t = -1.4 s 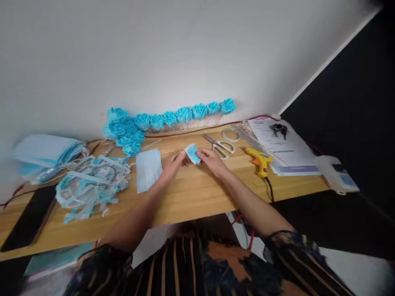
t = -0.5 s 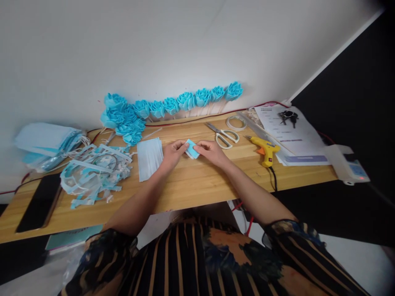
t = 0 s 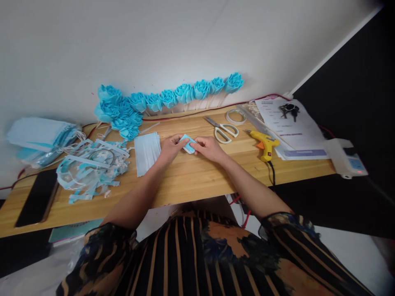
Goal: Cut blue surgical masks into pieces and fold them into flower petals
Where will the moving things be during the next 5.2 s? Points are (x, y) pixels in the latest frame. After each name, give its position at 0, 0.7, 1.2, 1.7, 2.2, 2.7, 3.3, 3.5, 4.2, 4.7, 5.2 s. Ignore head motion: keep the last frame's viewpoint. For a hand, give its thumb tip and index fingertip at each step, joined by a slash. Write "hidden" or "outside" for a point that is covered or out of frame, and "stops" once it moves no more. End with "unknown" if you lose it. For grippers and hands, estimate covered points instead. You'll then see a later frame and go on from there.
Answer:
small bundle of cut blue mask pieces: (188, 144) (191, 134) (191, 134) (196, 136) (202, 148) (209, 150) (203, 152) (202, 151) (199, 156) stops
stack of trimmed blue masks: (147, 153) (147, 153) (147, 153) (147, 153) (147, 153) (147, 153) (147, 153) (148, 153) (161, 161) stops
left hand: (191, 138)/(188, 141) (186, 133)/(188, 141) (189, 137)/(187, 144) (190, 139)/(187, 145) (189, 141)/(190, 144) (199, 157)/(204, 157) (195, 157)/(199, 151) (166, 150)/(165, 149) (170, 165)/(169, 167) stops
right hand: (191, 144)/(195, 151) (194, 136)/(196, 146) (196, 136)/(191, 129) (198, 136)/(197, 135) (206, 146)/(204, 133) (212, 144)/(208, 138) (211, 152)/(209, 151) (211, 151)/(210, 152) (209, 146)/(204, 144) (174, 144)/(172, 145) (166, 146)/(167, 146)

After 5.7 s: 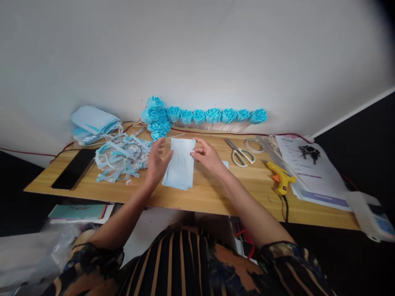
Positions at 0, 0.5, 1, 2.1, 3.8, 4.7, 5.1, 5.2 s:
single trimmed pale blue mask: (181, 160) (191, 145) (202, 138) (199, 157) (207, 153) (201, 158) (208, 160) (210, 155)
left hand: (171, 151)/(164, 138) (188, 144)/(186, 142) (189, 131)/(196, 135) (194, 140)/(189, 150) (205, 149)/(200, 152) (195, 141)/(195, 149) (206, 154)/(200, 159) (203, 150)/(197, 155)
right hand: (190, 154)/(190, 140) (208, 136)/(200, 133) (210, 139)/(210, 146) (211, 143)/(213, 154) (217, 140)/(216, 148) (214, 142)/(210, 145) (217, 141)/(217, 148) (224, 136)/(222, 145)

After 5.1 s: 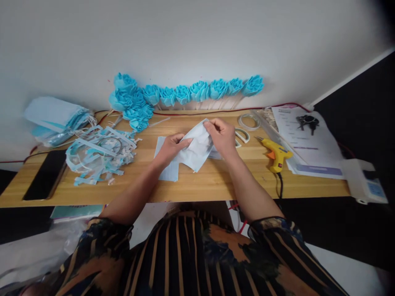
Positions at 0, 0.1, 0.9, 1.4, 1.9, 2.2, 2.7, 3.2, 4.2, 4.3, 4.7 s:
single trimmed pale blue mask: (196, 146) (198, 140) (193, 130) (194, 126) (197, 124) (199, 125) (196, 126) (191, 134) (186, 142) stops
left hand: (193, 140)/(187, 146) (189, 136)/(184, 142) (164, 119)/(174, 117) (179, 128)/(176, 133) (179, 130)/(179, 127) (176, 127)/(178, 125) (173, 125)/(171, 134) (162, 117)/(171, 123) unknown
right hand: (204, 123)/(205, 131) (212, 116)/(211, 127) (220, 114)/(218, 126) (220, 115)/(218, 125) (227, 111)/(224, 121) (227, 111)/(224, 121) (224, 113)/(222, 124) (217, 116)/(215, 125) (200, 125)/(206, 138) (201, 125)/(206, 138) (203, 122)/(201, 134)

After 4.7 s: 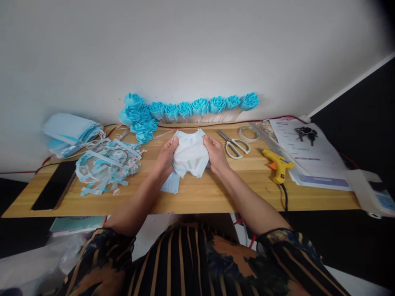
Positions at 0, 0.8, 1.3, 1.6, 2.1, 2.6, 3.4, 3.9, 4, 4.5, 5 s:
single trimmed pale blue mask: (190, 153) (196, 143) (195, 142) (187, 137) (194, 128) (191, 144) (193, 141) (196, 140) (196, 138) (194, 141) (190, 138)
left hand: (180, 136)/(184, 140) (190, 146)/(190, 145) (185, 142)/(184, 141) (178, 138)/(178, 138) (184, 142)/(186, 141) (182, 143)/(183, 144) (176, 136)/(178, 139) (174, 136)/(176, 145) (174, 135)/(178, 142) (179, 139)/(179, 137) (174, 135)/(177, 136)
right hand: (204, 135)/(202, 145) (207, 134)/(209, 146) (210, 134)/(212, 147) (196, 143)/(196, 150) (195, 144)/(195, 143) (214, 132)/(212, 125) (216, 129)/(221, 143) (220, 127)/(224, 141) (220, 126)/(225, 141) (216, 129)/(222, 143) unknown

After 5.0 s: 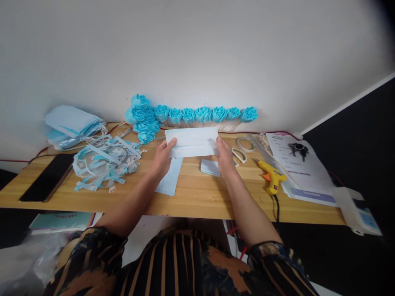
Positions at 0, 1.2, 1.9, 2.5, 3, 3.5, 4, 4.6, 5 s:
single trimmed pale blue mask: (192, 142) (190, 150) (189, 149) (188, 151) (197, 151) (193, 146) (200, 141) stops
left hand: (177, 138)/(179, 139) (185, 144)/(184, 145) (187, 147)/(184, 140) (185, 146)/(182, 144) (191, 150)/(188, 149) (180, 141)/(177, 143) (182, 141)/(183, 146) (179, 140)/(176, 150) (180, 142)/(178, 145)

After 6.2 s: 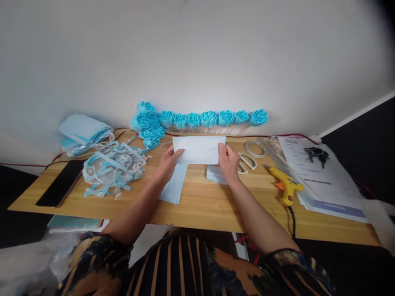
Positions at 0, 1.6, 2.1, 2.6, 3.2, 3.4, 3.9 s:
right hand: (221, 144)/(225, 158) (212, 147)/(210, 146) (215, 146)/(212, 147) (210, 150)/(210, 148) (212, 147)/(209, 148) (210, 149)/(209, 148) (218, 144)/(215, 145)

